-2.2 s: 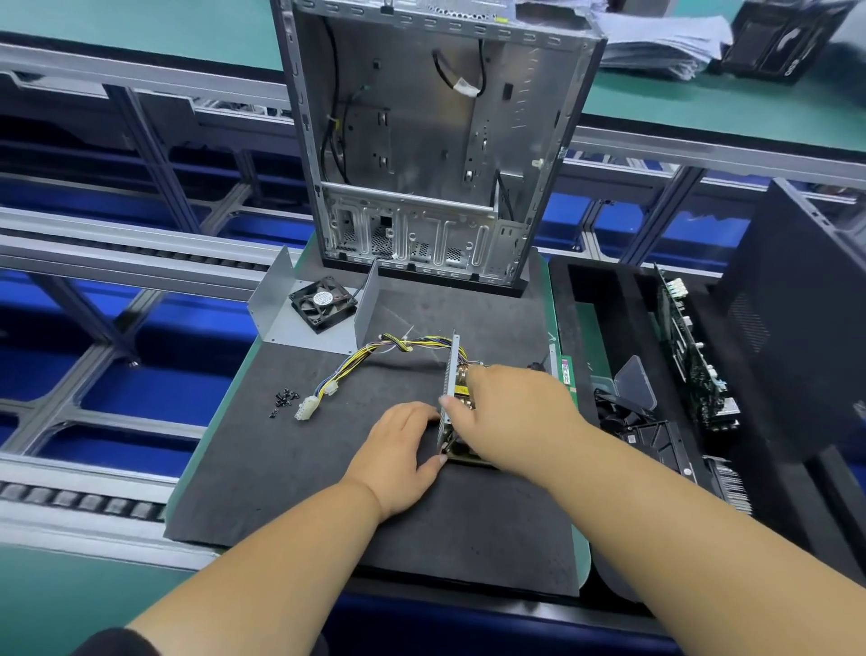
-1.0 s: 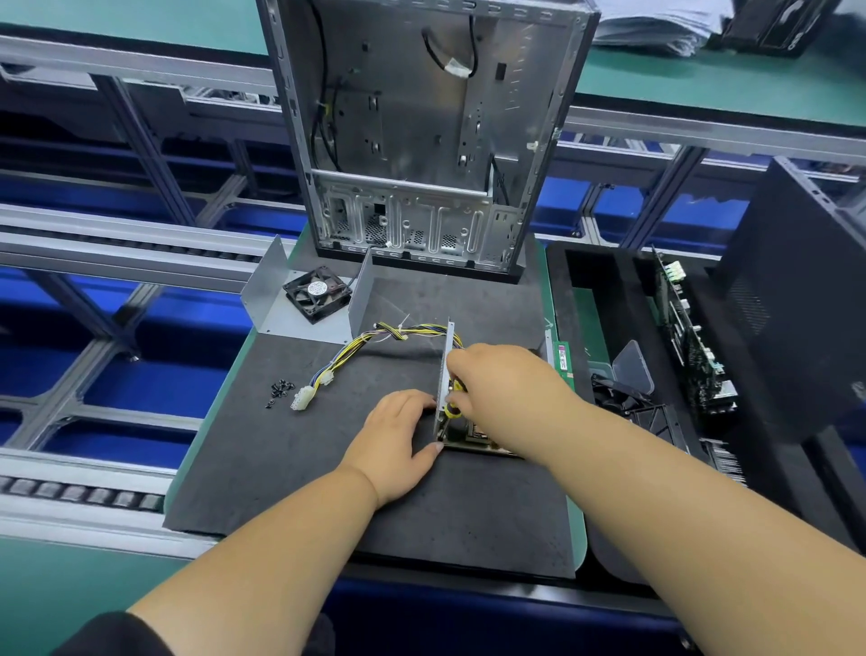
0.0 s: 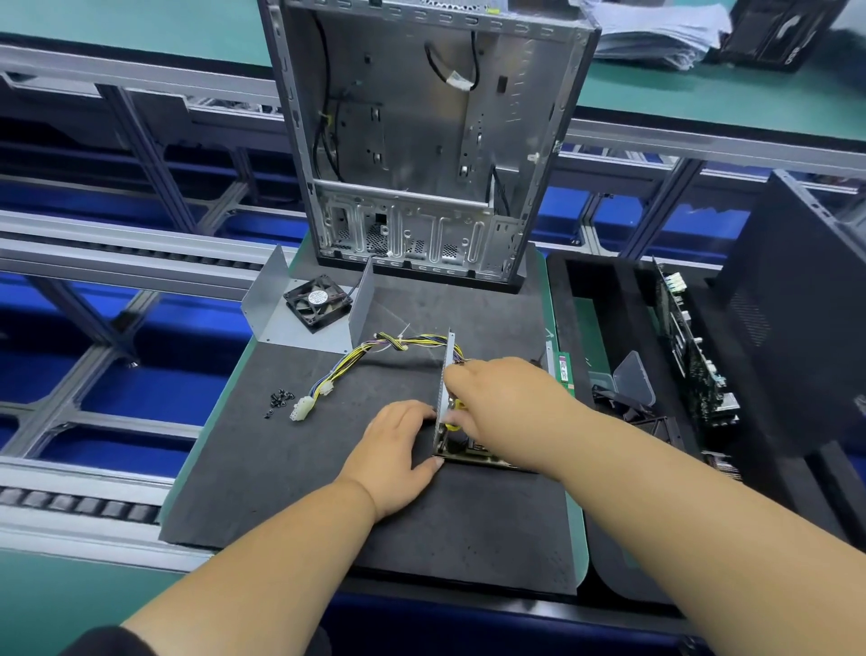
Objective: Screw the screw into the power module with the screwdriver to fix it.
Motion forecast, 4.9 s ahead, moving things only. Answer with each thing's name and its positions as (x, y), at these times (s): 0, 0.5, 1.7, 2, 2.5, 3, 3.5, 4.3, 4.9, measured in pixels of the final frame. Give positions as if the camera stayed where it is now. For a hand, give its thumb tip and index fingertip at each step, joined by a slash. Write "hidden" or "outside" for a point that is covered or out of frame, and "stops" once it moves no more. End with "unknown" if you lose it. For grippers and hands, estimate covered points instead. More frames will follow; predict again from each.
yellow and black screwdriver: (456, 411) (457, 415) (456, 410) (457, 408) (458, 412) (454, 412) (506, 365) (412, 298) (387, 288)
left hand: (438, 456)/(436, 415) (438, 456)/(435, 414) (439, 455)/(434, 413) (439, 454)/(434, 413) (439, 454)/(435, 412) (440, 455)/(436, 411) (390, 445)/(396, 403) (280, 389)/(288, 385) (303, 389)/(294, 392)
right hand: (439, 406)/(460, 395) (439, 385)/(476, 395) (451, 397)/(461, 390) (453, 404)/(468, 388) (448, 397)/(473, 389) (460, 399)/(466, 381) (496, 359)/(515, 360) (429, 310)/(424, 310) (399, 296)/(401, 297)

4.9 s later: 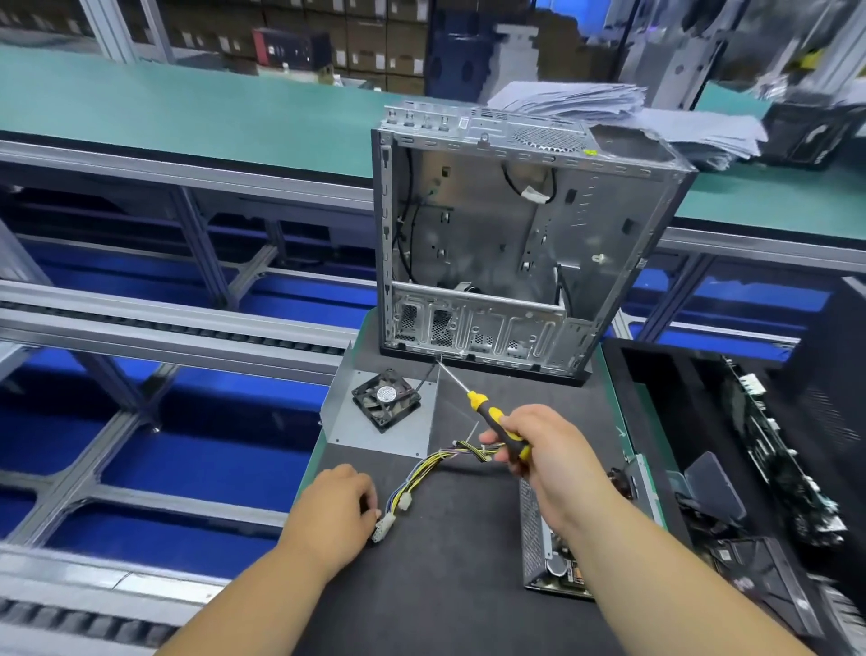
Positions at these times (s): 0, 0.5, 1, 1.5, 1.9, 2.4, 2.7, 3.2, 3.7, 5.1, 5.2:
yellow and black screwdriver: (489, 411) (479, 424) (478, 425) (526, 450) (652, 449) (690, 455) (681, 472) (624, 481) (525, 428) (537, 375) (555, 374)
open power supply module with cables: (571, 533) (571, 533) (571, 533) (571, 533) (571, 533) (571, 533) (571, 533) (571, 533) (571, 533) (592, 532) (599, 525)
small black screw: hidden hidden hidden (444, 454) (547, 451) (594, 464) (591, 466) (554, 444) (489, 356) (495, 336) (515, 336)
left hand: (381, 504)/(373, 508) (375, 513)/(385, 508) (368, 454)/(371, 457) (439, 445)/(439, 440) (539, 453)/(548, 449) (588, 470)/(596, 466) (584, 470)/(592, 464) (557, 452)/(552, 432) (421, 466)/(425, 466) (422, 470)/(434, 470) (477, 482)/(481, 484)
right hand: (501, 421)/(503, 422) (494, 434)/(494, 435) (495, 434)/(496, 432) (549, 438)/(546, 437) (670, 439)/(669, 438) (707, 443)/(707, 447) (695, 469)/(696, 476) (641, 484)/(632, 496) (529, 433)/(523, 441) (518, 401)/(520, 407) (538, 399)/(539, 406)

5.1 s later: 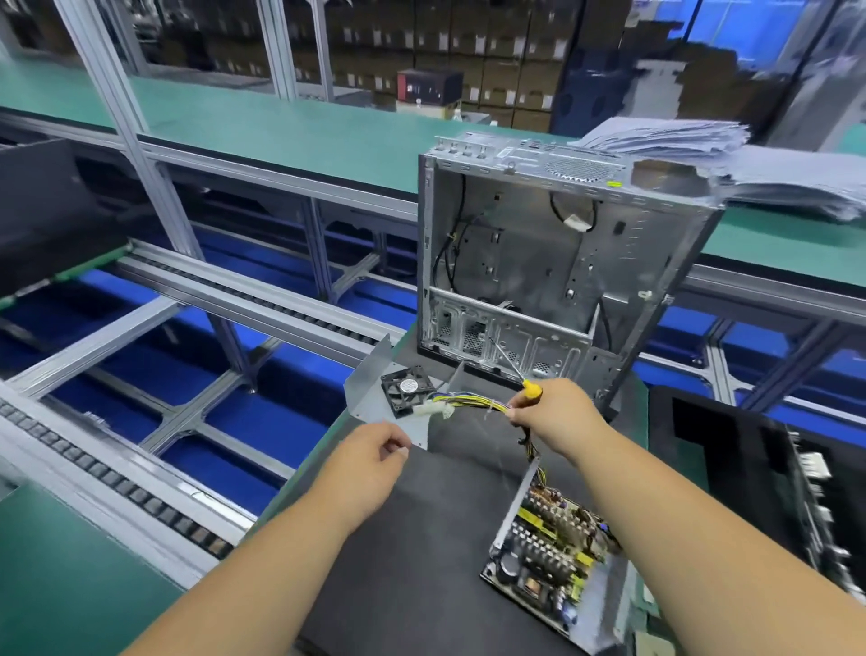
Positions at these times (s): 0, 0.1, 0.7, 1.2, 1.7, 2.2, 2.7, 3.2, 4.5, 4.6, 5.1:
yellow and black screwdriver: (532, 391) (553, 394) (653, 419) (638, 427) (632, 433) (645, 432) (631, 442) (647, 488) (645, 572) (656, 570) (604, 553)
open power supply module with cables: (556, 559) (568, 557) (604, 558) (611, 561) (617, 561) (605, 551) (549, 523) (542, 522) (534, 523) stops
small black screw: (498, 346) (519, 350) (624, 354) (600, 371) (598, 380) (616, 371) (599, 381) (627, 423) (604, 489) (614, 490) (534, 517)
left hand: (402, 448)/(411, 450) (448, 473)/(451, 475) (546, 484)/(546, 485) (561, 506)/(560, 510) (630, 633)/(610, 608) (579, 595)/(569, 582) (494, 486)/(498, 475) (480, 468)/(483, 462) (493, 574)/(512, 484) (496, 584)/(495, 470) (497, 582)/(488, 463)
right hand: (509, 412)/(508, 417) (531, 415)/(529, 422) (625, 438)/(623, 446) (612, 435)/(618, 437) (613, 450)/(613, 435) (623, 444)/(623, 421) (613, 453)/(604, 439) (627, 487)/(623, 467) (612, 589)/(608, 565) (622, 576)/(625, 564) (632, 580)/(616, 557)

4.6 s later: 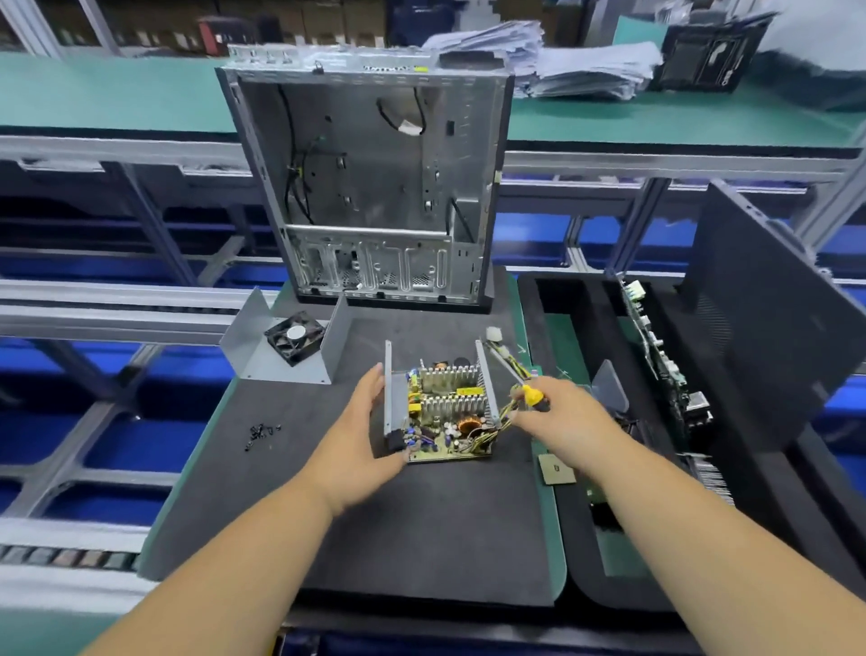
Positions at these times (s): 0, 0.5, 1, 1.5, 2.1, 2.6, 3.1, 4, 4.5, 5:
yellow and black screwdriver: (533, 396) (485, 389) (446, 418) (433, 421) (415, 419) (407, 421) (413, 415) (413, 421) (412, 410) (410, 417)
small black screw: (490, 348) (424, 386) hidden hidden hidden hidden hidden hidden hidden hidden
right hand: (510, 412)/(511, 402) (510, 400)/(493, 387) (457, 424)/(443, 419) (445, 423)/(428, 419) (431, 408)/(401, 415) (402, 405)/(414, 399) (405, 400)/(420, 385) (406, 382)/(425, 393) (396, 392)/(418, 385) (411, 392)/(422, 383)

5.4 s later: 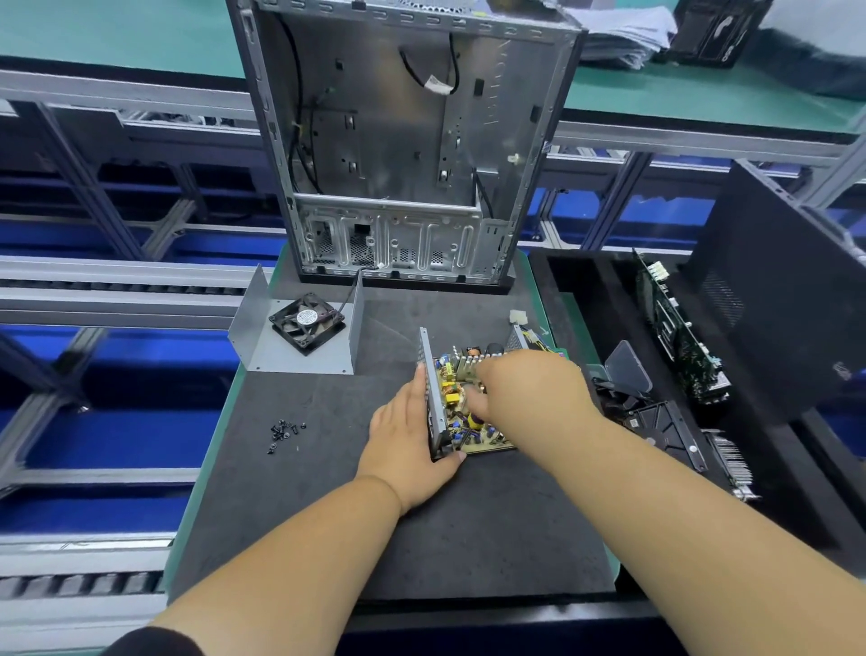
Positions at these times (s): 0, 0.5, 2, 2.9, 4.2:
right hand: (469, 378)/(491, 390) (482, 399)/(486, 389) (456, 400)/(467, 376) (468, 395)/(484, 384) (491, 400)/(488, 389)

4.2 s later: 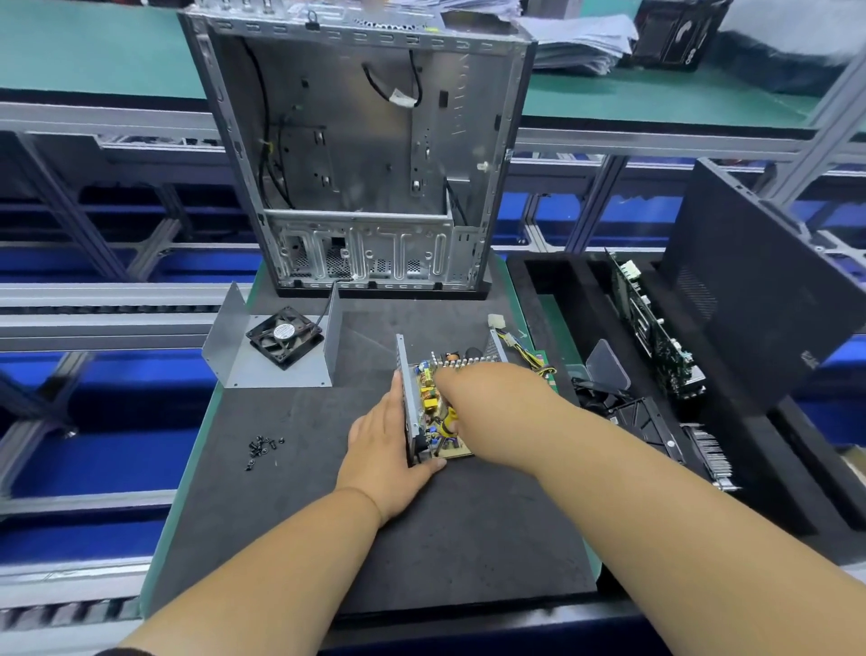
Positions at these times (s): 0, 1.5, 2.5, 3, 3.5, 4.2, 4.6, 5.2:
yellow and black screwdriver: (451, 421) hidden hidden (441, 412) (441, 412) (440, 336) (317, 353) (292, 406)
left hand: (444, 456)/(391, 370) (437, 445)/(391, 368) (436, 446)/(395, 367) (434, 446)/(392, 369) (434, 447)/(391, 368) (380, 457)/(369, 376) (251, 452)/(246, 411) (224, 461)/(222, 426)
right hand: (462, 405)/(457, 395) (434, 385)/(451, 383) (432, 391)/(435, 380) (436, 390)/(451, 381) (435, 392)/(447, 381) (434, 319)/(449, 314) (319, 340)/(321, 338) (296, 394)/(300, 393)

